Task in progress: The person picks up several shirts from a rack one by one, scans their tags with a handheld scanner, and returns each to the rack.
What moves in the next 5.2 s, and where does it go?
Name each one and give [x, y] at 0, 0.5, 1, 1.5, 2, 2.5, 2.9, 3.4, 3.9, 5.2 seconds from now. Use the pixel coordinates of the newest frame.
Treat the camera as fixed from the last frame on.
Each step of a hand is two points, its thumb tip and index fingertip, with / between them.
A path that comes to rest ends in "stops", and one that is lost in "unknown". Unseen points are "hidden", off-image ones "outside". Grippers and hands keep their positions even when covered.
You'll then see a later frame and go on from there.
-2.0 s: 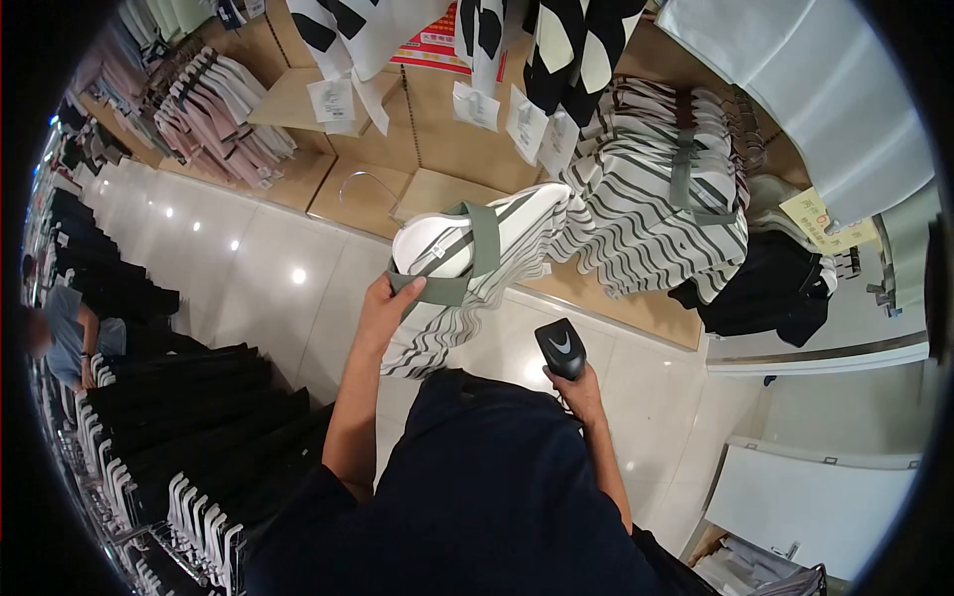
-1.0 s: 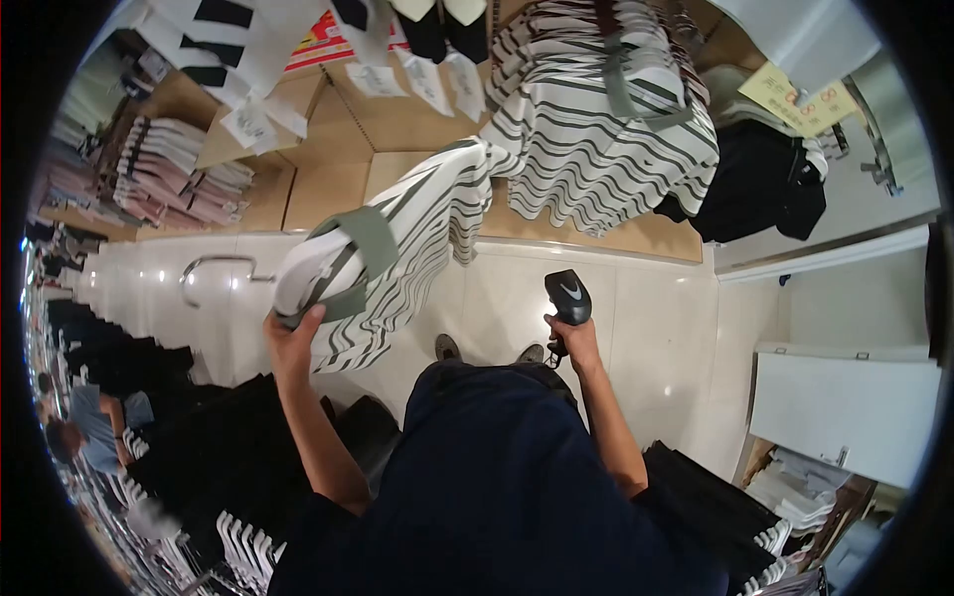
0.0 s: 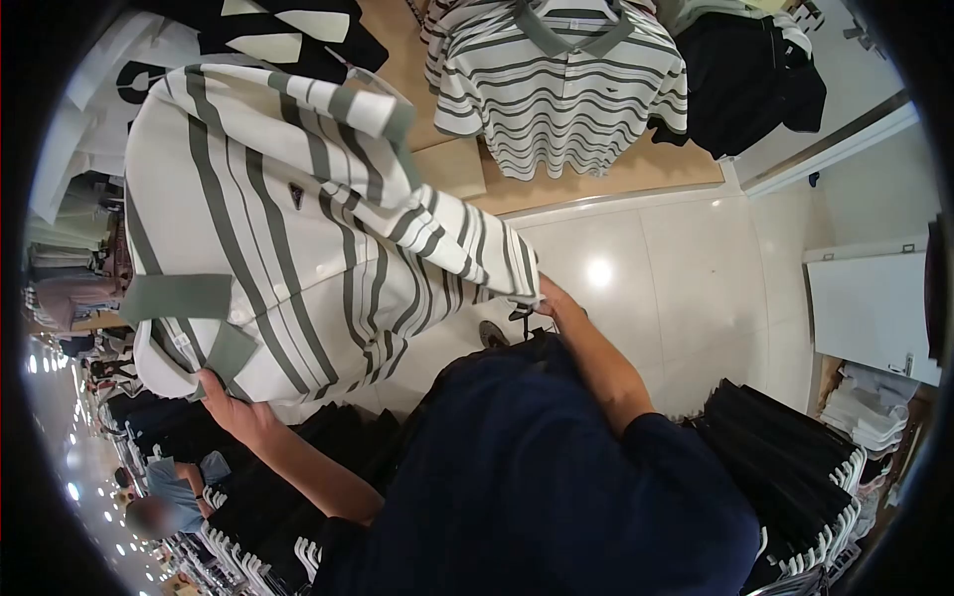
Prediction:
black handheld barcode scanner: [522, 311] [532, 274] [498, 217] [423, 272] [417, 308] [458, 269] [467, 276] [475, 260] [435, 52] [471, 68]
green-striped white polo shirt: [306, 238] [290, 261] [317, 253] [363, 260] [311, 280] [313, 318] [316, 322] [382, 333] [381, 270] [513, 15]
left hand: [196, 376]/[202, 348] [216, 364]/[229, 344] [272, 338]/[268, 328] [362, 301]/[365, 291] [343, 293]/[343, 287] [309, 339]/[307, 332] [320, 357]/[311, 347] [370, 335]/[353, 302] [390, 265]/[382, 244] outside
right hand: [511, 273]/[501, 270] [527, 256]/[506, 254] [479, 245]/[483, 238] [428, 309]/[428, 287] [421, 348]/[429, 328] [453, 296]/[462, 301] [456, 310]/[468, 310] [456, 289]/[472, 280] [459, 68]/[465, 39] [491, 85]/[495, 58]

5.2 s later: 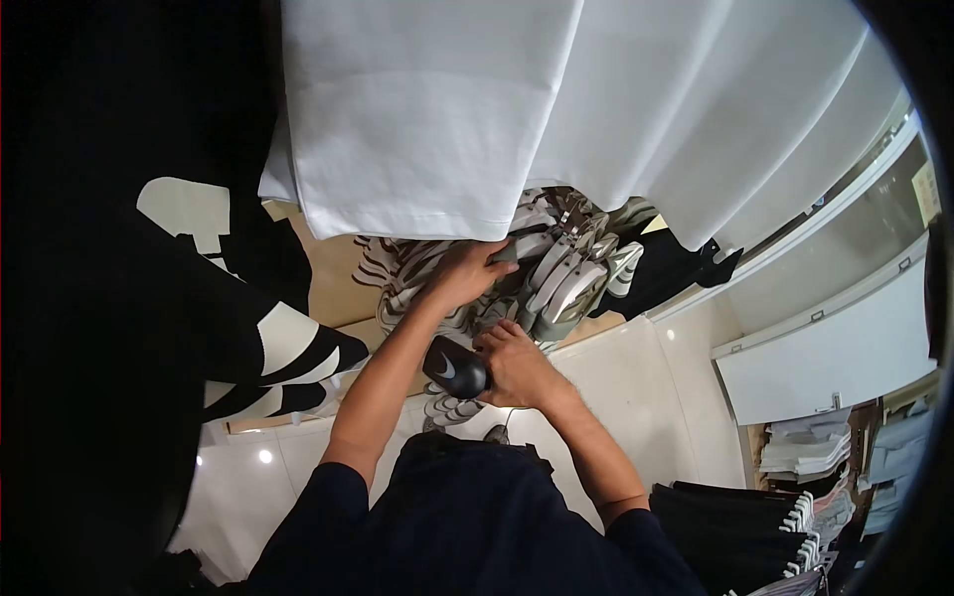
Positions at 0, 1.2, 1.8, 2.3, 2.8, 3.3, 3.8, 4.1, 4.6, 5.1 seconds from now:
black handheld barcode scanner: [456, 368] [443, 360] [499, 454] [526, 515] [504, 525] [470, 519] [467, 474] [473, 490] [436, 530] [400, 566]
green-striped white polo shirt: hidden hidden [374, 453] [404, 537] [379, 552] [325, 587] [292, 570] [291, 575] [349, 561] [308, 567]
left hand: [517, 269]/[503, 238] [491, 247]/[503, 225] [363, 478]/[352, 475] [408, 572]/[399, 576] [363, 595]/[350, 588] outside unknown
right hand: [481, 394]/[479, 354] [470, 395]/[468, 349] [512, 472]/[502, 452] [544, 526]/[530, 512] [515, 542]/[508, 528] [466, 541]/[467, 531] [455, 482]/[454, 478] [469, 474]/[455, 473] [425, 557]/[417, 541] [415, 589]/[410, 574]

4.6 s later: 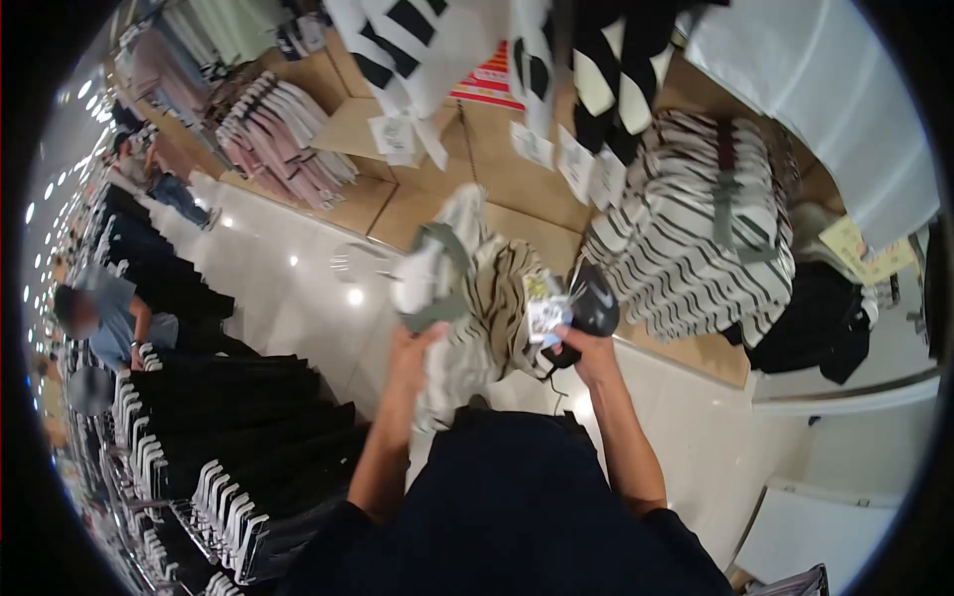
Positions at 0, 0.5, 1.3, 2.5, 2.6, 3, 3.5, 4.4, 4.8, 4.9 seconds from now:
black handheld barcode scanner: [592, 305] [522, 326] [540, 326] [583, 372] [600, 429] [595, 487] [674, 234] [686, 228] stops
green-striped white polo shirt: [474, 298] [444, 264] [388, 283] [422, 347] [417, 370] [424, 382] [541, 307] [624, 246] [705, 205] [712, 199]
left hand: [440, 327]/[437, 310] [424, 281]/[430, 281] [425, 297]/[426, 293] [410, 339]/[403, 335] [399, 358]/[392, 353] [436, 369]/[427, 356] [533, 309]/[524, 296] [646, 233]/[642, 218] [702, 200]/[702, 188] [723, 192]/[722, 177]
right hand: [557, 328]/[562, 311] [509, 360]/[518, 345] [524, 344]/[524, 346] [569, 384]/[577, 391] [581, 433]/[589, 431] [584, 489]/[582, 496] [679, 257]/[685, 230] [700, 253]/[704, 233] [699, 252]/[707, 236] [694, 249]/[702, 235]

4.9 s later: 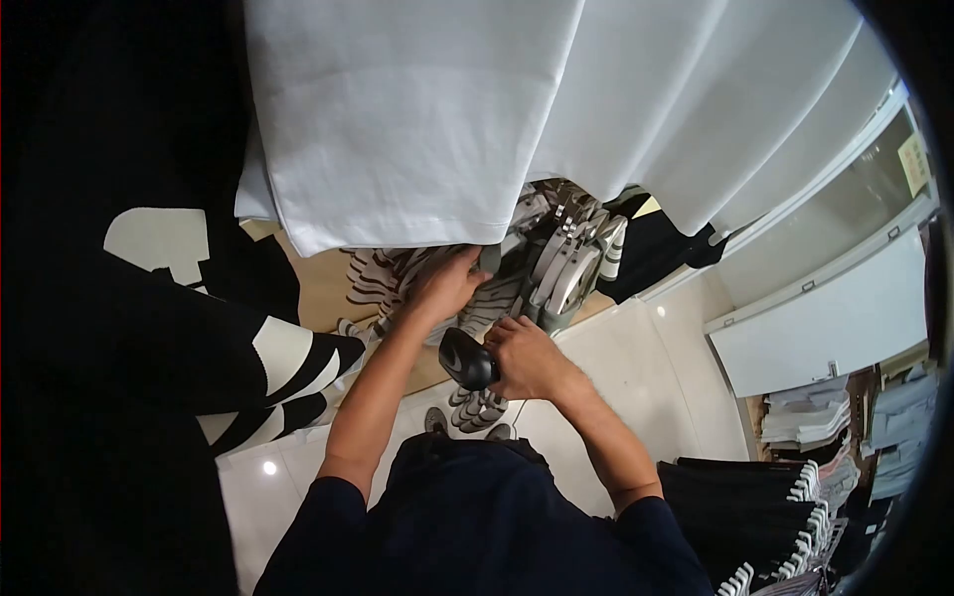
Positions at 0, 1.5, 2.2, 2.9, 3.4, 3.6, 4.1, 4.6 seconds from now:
black handheld barcode scanner: [468, 361] [465, 358] [465, 367] [457, 370] [489, 435] [521, 478] [509, 520] [492, 492]
green-striped white polo shirt: hidden hidden hidden hidden [399, 418] [389, 492] outside outside
left hand: [488, 275]/[477, 246] [445, 222]/[447, 196] [486, 222]/[474, 218] [481, 243]/[473, 228] [389, 428]/[376, 421] [392, 518]/[378, 517] outside outside
right hand: [497, 382]/[495, 353] [488, 383]/[486, 348] [492, 390]/[482, 349] [489, 393]/[474, 351] [515, 448]/[492, 415] [535, 496]/[515, 474] [524, 535]/[509, 520] [480, 508]/[481, 505]

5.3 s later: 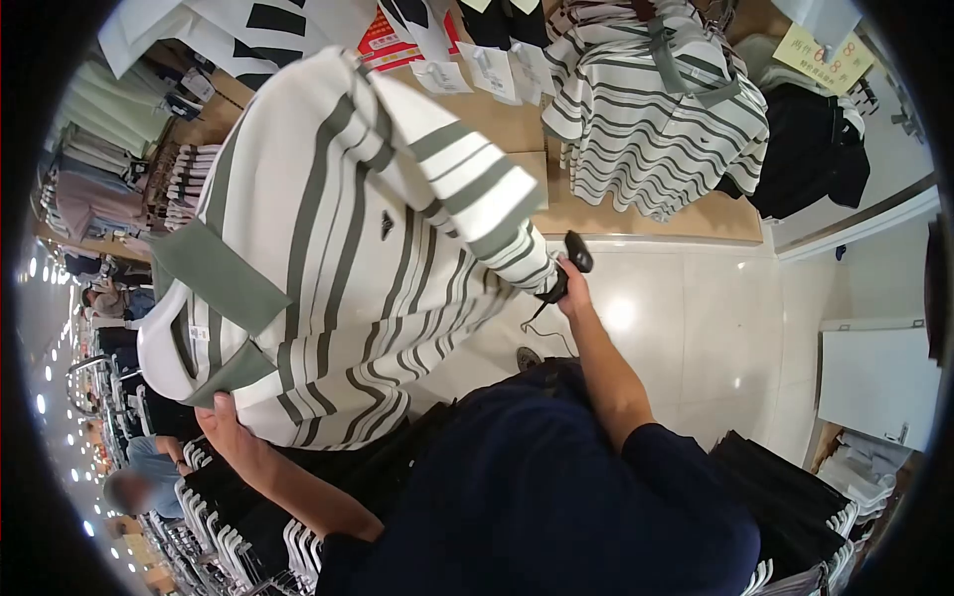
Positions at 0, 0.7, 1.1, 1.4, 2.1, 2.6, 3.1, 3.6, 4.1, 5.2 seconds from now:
black handheld barcode scanner: [572, 261] [649, 200] [476, 251] [506, 277] [533, 238] [614, 71] [604, 47] [625, 80] [625, 79] [618, 75]
green-striped white polo shirt: [358, 261] [405, 277] [441, 243] [416, 235] [423, 272] [489, 283] [529, 200] [543, 150] [646, 49] [656, 40]
left hand: [215, 392]/[212, 367] [324, 336]/[324, 327] [450, 299]/[447, 286] [421, 283]/[416, 275] [407, 280]/[399, 274] [488, 263]/[473, 261] [508, 199]/[491, 202] [558, 129]/[545, 123] [657, 38]/[647, 30] [666, 29]/[661, 25]
right hand: [562, 256]/[554, 256] [610, 218]/[623, 206] [466, 292]/[468, 257] [500, 313]/[504, 286] [520, 267]/[528, 245] [626, 93]/[629, 66] [625, 63]/[630, 50] [649, 97]/[656, 83] [644, 98]/[652, 84] [636, 92]/[641, 77]

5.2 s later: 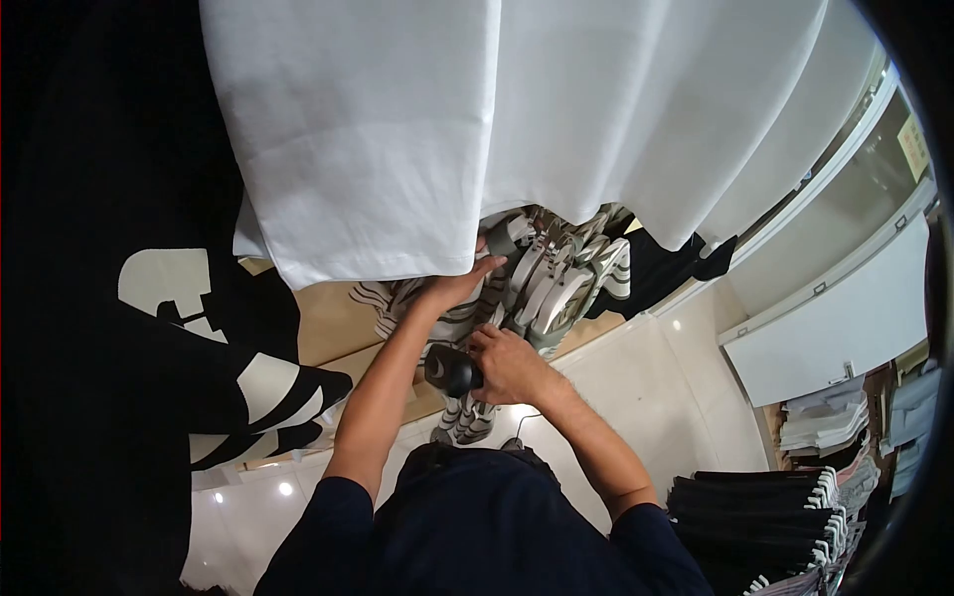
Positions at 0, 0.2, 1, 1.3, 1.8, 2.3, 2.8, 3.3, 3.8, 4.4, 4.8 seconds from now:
black handheld barcode scanner: [452, 371] [452, 370] [443, 375] [440, 385] [475, 443] [601, 511] [508, 490] [484, 507] [497, 491] [470, 505] [476, 537]
green-striped white polo shirt: [484, 276] [497, 258] hidden hidden hidden hidden hidden hidden hidden hidden hidden
red-striped white polo shirt: [388, 302] [388, 302] hidden hidden hidden [419, 510] [408, 593] [357, 556] [315, 537] outside outside
left hand: [495, 260]/[486, 244] [487, 285]/[473, 264] [461, 235]/[456, 213] [477, 255]/[464, 228] [479, 261]/[477, 241] [407, 540]/[396, 536] [397, 590]/[392, 592] [340, 595]/[328, 584] outside unknown
right hand: [476, 391]/[477, 359] [479, 390]/[476, 355] [471, 402]/[470, 360] [465, 408]/[462, 365] [508, 461]/[495, 425] [608, 522]/[605, 512] [524, 506]/[517, 492] [485, 530]/[489, 527] [485, 502]/[485, 500] [472, 518]/[455, 513] [449, 520]/[441, 524]

